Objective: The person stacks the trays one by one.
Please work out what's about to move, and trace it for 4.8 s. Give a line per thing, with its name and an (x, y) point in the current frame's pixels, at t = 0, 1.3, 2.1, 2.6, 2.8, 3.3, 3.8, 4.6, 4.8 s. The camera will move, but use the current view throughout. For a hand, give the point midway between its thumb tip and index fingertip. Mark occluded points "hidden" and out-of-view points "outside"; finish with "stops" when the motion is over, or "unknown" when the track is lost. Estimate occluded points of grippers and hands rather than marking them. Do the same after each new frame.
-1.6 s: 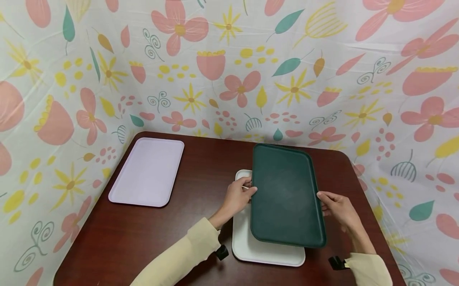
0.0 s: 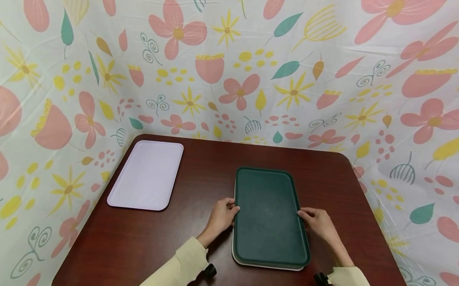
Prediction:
left hand: (245, 204) (245, 209) (245, 208) (245, 209) (245, 208) (239, 202) (223, 195) (184, 183) (172, 179)
right hand: (307, 211) (305, 216) (305, 216) (305, 216) (305, 216) (303, 210) (294, 200) (259, 192) (246, 192)

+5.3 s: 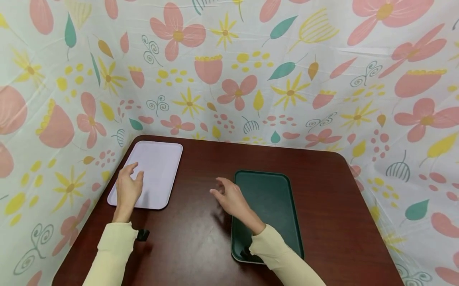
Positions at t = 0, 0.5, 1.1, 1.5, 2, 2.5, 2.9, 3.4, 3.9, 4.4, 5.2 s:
lavender tray: (147, 174) (147, 174) (148, 173) (152, 175) (158, 177) (166, 185) (171, 185) (175, 185) (181, 182) (190, 181) (206, 182)
left hand: (147, 167) (133, 166) (134, 171) (132, 177) (137, 178) (144, 184) (148, 184) (152, 183) (158, 178) (166, 175) (182, 177)
right hand: (220, 185) (203, 190) (197, 189) (196, 187) (197, 179) (202, 174) (206, 179) (209, 177) (216, 169) (225, 167) (242, 170)

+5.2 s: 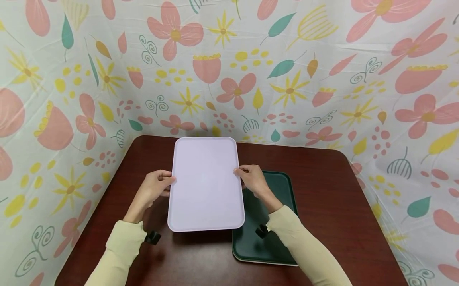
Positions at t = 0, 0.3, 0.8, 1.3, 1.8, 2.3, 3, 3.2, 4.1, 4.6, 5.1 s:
lavender tray: (206, 182) (210, 183) (219, 185) (226, 188) (234, 191) (241, 194) (251, 201) (255, 201) (264, 208) (268, 211) (270, 212)
left hand: (182, 176) (187, 178) (195, 180) (202, 183) (211, 185) (218, 188) (228, 193) (230, 194) (241, 199) (245, 202) (247, 204)
right hand: (242, 169) (246, 171) (254, 173) (261, 176) (270, 180) (277, 185) (286, 191) (288, 193) (297, 201) (301, 204) (304, 205)

